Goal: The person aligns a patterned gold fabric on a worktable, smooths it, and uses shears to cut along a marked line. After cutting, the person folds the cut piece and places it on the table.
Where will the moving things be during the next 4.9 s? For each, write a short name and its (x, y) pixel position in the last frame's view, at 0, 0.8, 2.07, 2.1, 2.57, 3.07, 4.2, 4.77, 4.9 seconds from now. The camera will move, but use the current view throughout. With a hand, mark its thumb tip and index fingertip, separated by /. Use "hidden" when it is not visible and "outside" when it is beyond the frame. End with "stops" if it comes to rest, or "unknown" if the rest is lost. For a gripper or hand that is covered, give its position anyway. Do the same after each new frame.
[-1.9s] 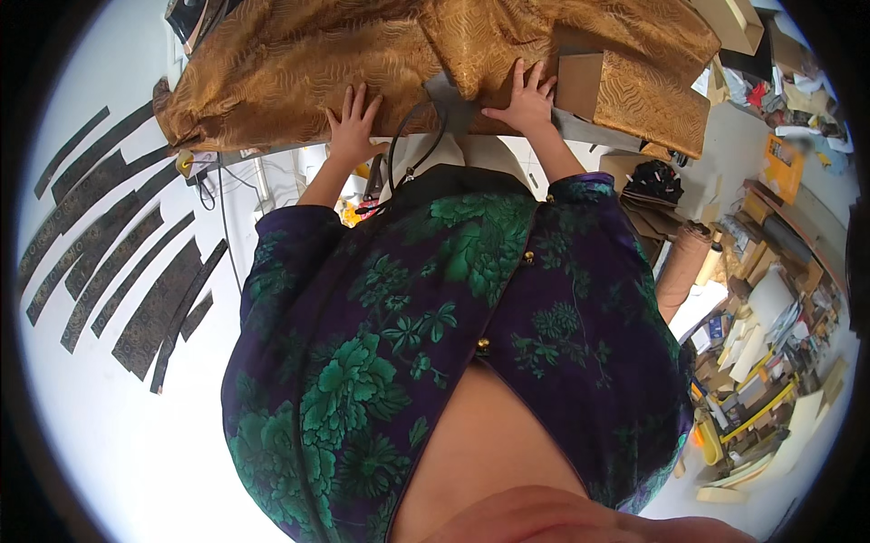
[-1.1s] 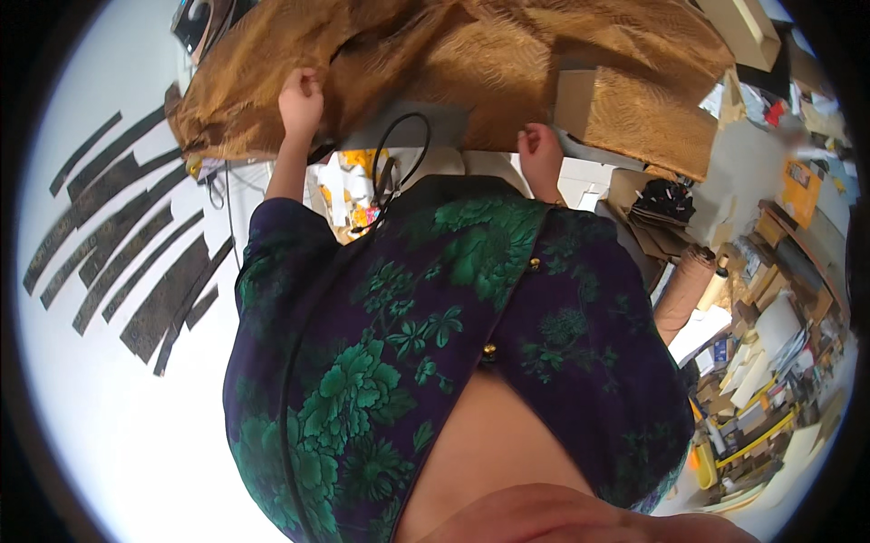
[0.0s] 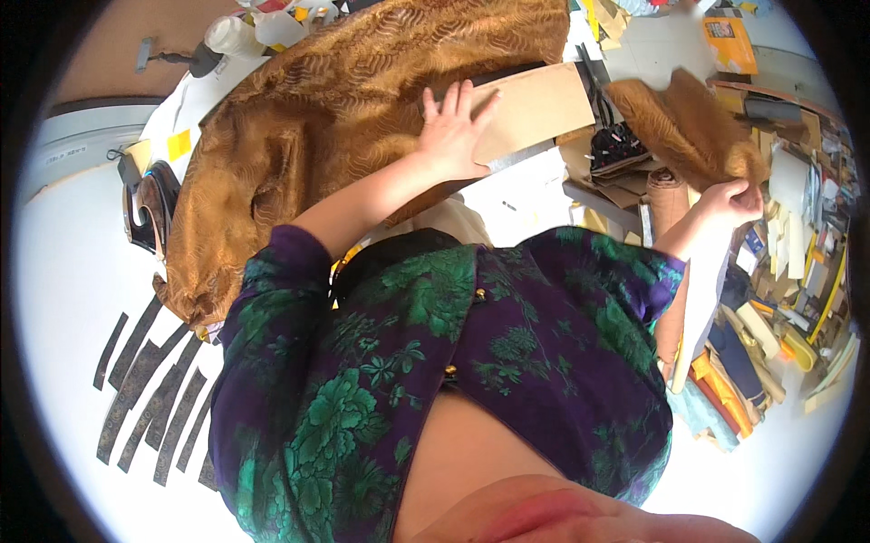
large gold patterned fabric: (340, 115) (340, 115) (334, 145) (336, 145) (332, 150) (345, 171) (339, 176) (340, 181) (340, 184)
small cut piece of gold fabric: (687, 129) (610, 155) (456, 233) (451, 231) hidden hidden hidden hidden hidden
open brown cardboard box: (527, 111) (134, 169) (163, 136) (163, 136) (163, 136) hidden hidden hidden hidden
left hand: (486, 166)/(497, 93) (119, 235)/(123, 212) (175, 162)/(166, 160) (184, 172)/(174, 168) (300, 233)/(267, 214) (318, 258)/(312, 241) (333, 258)/(335, 228) (313, 263)/(311, 254) (313, 266)/(311, 253)
right hand: (746, 181)/(755, 193) (658, 161)/(660, 141) (425, 168)/(462, 149) (421, 169)/(459, 149) (417, 166)/(433, 155) (479, 143)/(495, 138) (380, 96)/(379, 87) (401, 123)/(408, 121) (409, 125)/(418, 115)

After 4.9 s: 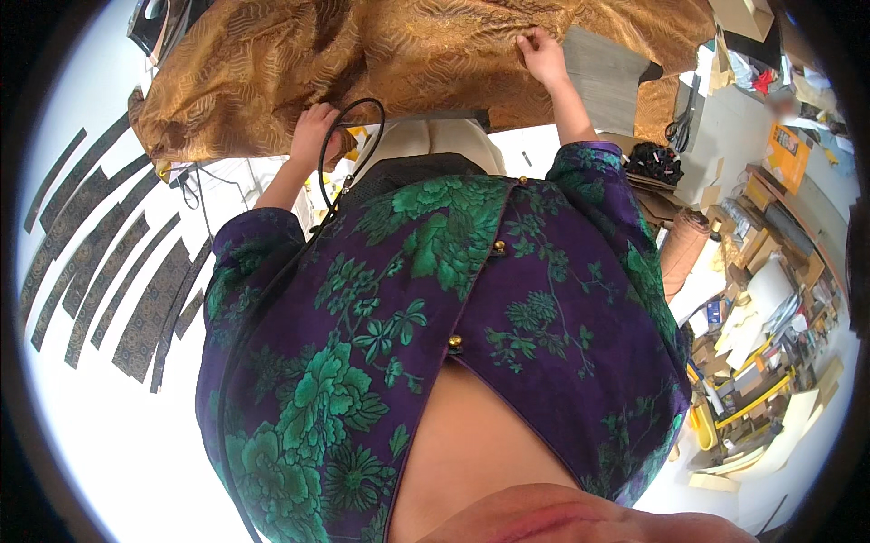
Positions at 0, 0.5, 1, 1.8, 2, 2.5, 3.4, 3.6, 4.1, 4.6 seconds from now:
large gold patterned fabric: (401, 57) (406, 61) (409, 63) (401, 60) (399, 61) (401, 60) (393, 46) (396, 43) (394, 34) (390, 35)
left hand: (333, 130)/(337, 115) (373, 47)/(365, 50) outside (371, 44)/(348, 43) (377, 55)/(350, 46) (352, 15)/(341, 11) (420, 70)/(404, 64) (420, 77)/(406, 71) (428, 67)/(422, 64) (425, 79)/(415, 74)
right hand: (515, 38)/(525, 34) (520, 48)/(527, 43) outside (506, 31)/(515, 25) (508, 32)/(517, 26) outside (549, 62)/(563, 56) (553, 65)/(567, 58) (570, 60)/(580, 54) (558, 71)/(574, 66)

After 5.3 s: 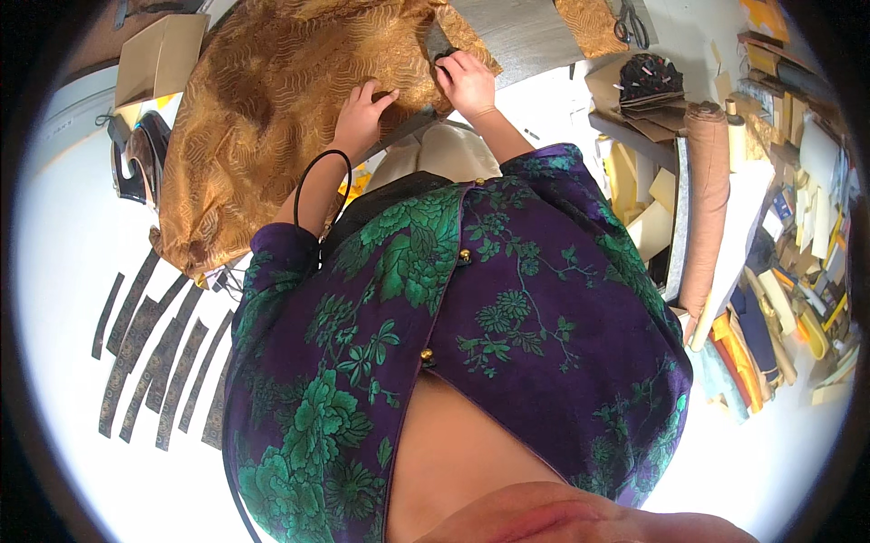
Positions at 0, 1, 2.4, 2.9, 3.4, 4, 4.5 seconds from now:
large gold patterned fabric: (319, 75) (312, 91) (314, 85) (323, 101) (322, 105) (311, 91) (297, 85)
open brown cardboard box: (160, 58) (160, 58) (160, 58) hidden hidden hidden (141, 110)
left hand: (369, 119)/(396, 93) (391, 105)/(404, 72) (343, 132)/(324, 107) (327, 154)/(304, 146) (321, 149)/(316, 149) (313, 158)/(309, 156) (153, 111)/(139, 119)
right hand: (442, 69)/(442, 64) (474, 77)/(482, 74) (383, 61)/(394, 45) outside outside (405, 86)/(415, 53) (417, 95)/(436, 65)

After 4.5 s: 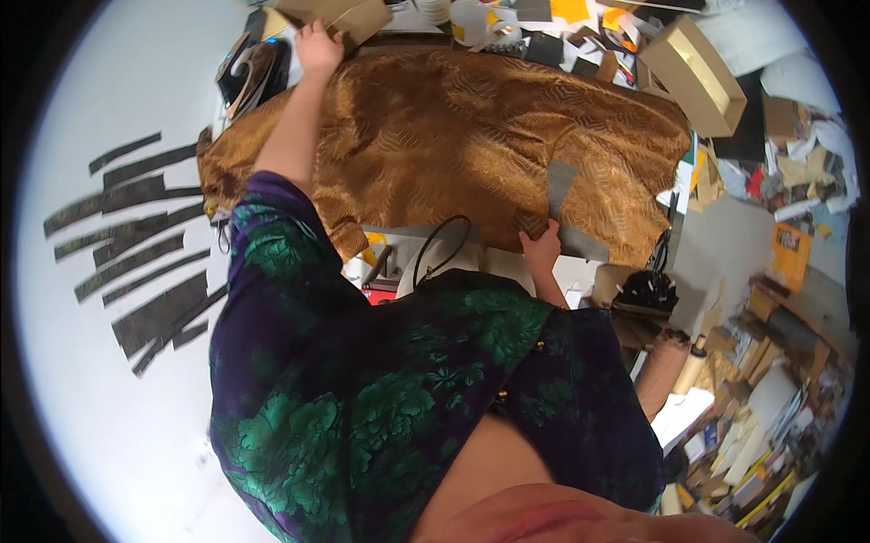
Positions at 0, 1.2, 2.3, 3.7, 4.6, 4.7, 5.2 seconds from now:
large gold patterned fabric: (442, 143) (444, 183) (489, 199) (456, 180) (476, 169) (475, 164) (464, 169)
open brown cardboard box: (336, 19) (635, 194) (551, 245) hidden hidden hidden hidden
left hand: (336, 32)/(321, 23) (504, 211)/(500, 203) (416, 168)/(429, 156) (400, 208)/(404, 223) (465, 191)/(471, 156) unknown
right hand: (520, 232)/(546, 219) (671, 220)/(707, 192) (552, 264)/(530, 229) (564, 200)/(563, 212) (567, 162)/(569, 170) stops

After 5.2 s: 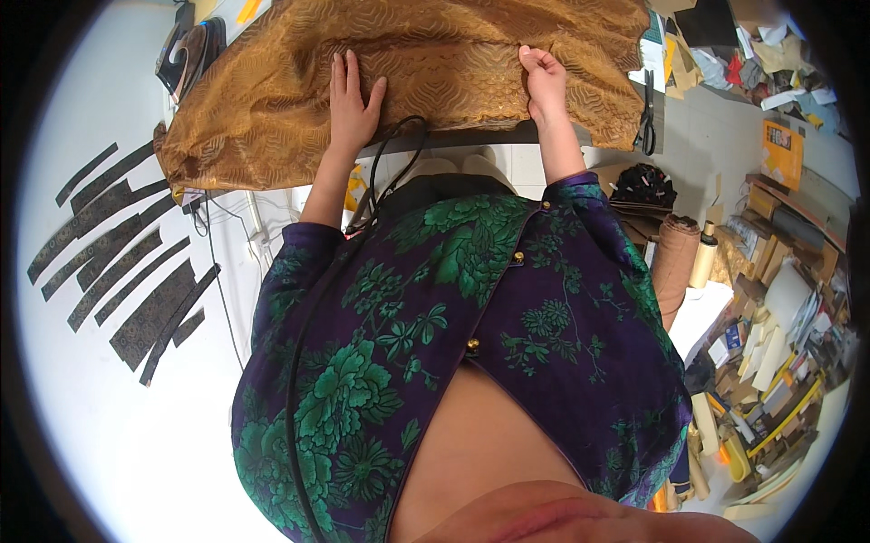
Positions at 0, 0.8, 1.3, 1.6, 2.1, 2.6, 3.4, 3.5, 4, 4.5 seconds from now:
left hand: (385, 82)/(351, 51) (417, 106)/(398, 51) (421, 121)/(400, 52) (394, 128)/(392, 78) (362, 135)/(385, 104) (371, 144)/(390, 117) (361, 155)/(384, 123) (370, 149)/(389, 121) (366, 156)/(389, 128) (357, 159)/(368, 130)
right hand: (520, 49)/(522, 55) (521, 46)/(519, 52) (521, 49)/(518, 52) (520, 49)/(520, 57) (525, 53)/(521, 59) (529, 60)/(528, 70) (521, 65)/(524, 77) (536, 43)/(526, 58) (547, 52)/(561, 70) (527, 61)/(534, 71)

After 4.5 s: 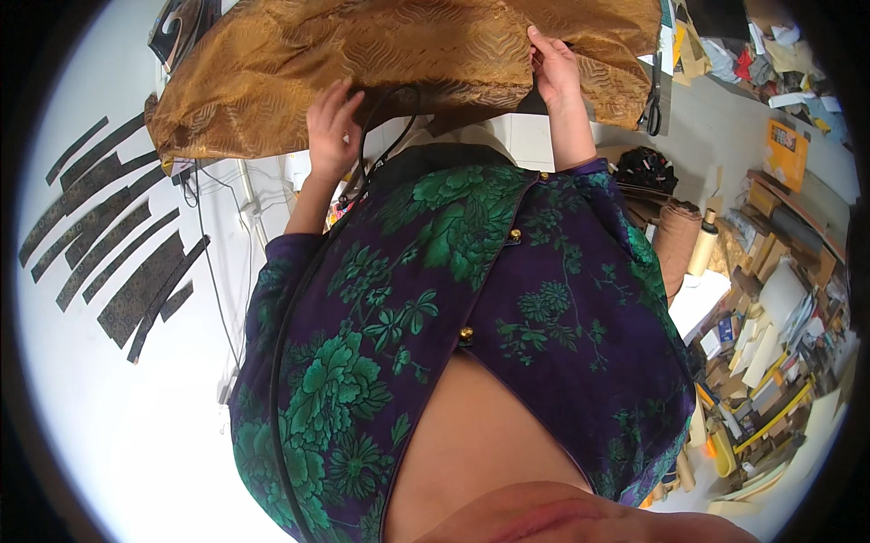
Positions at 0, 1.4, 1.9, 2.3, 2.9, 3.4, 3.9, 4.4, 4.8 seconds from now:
large gold patterned fabric: (408, 52) (405, 53) (405, 53) (408, 48) (419, 38) (409, 38) (411, 37) (404, 41) (388, 44)
left hand: (349, 122)/(362, 91) (351, 39)/(342, 49) (423, 69)/(434, 52) (429, 77)/(446, 53) (417, 81)/(445, 56) (421, 79)/(441, 49) (363, 18)/(366, 8) (373, 55)/(359, 21) (351, 80)/(349, 57)
right hand: (532, 30)/(539, 41) (537, 22)/(540, 37) (536, 26)/(541, 44) (535, 28)/(537, 43) (532, 29)/(525, 35) (464, 37)/(470, 7) (460, 38)/(468, 6) (464, 38)/(471, 5) (466, 33)/outside

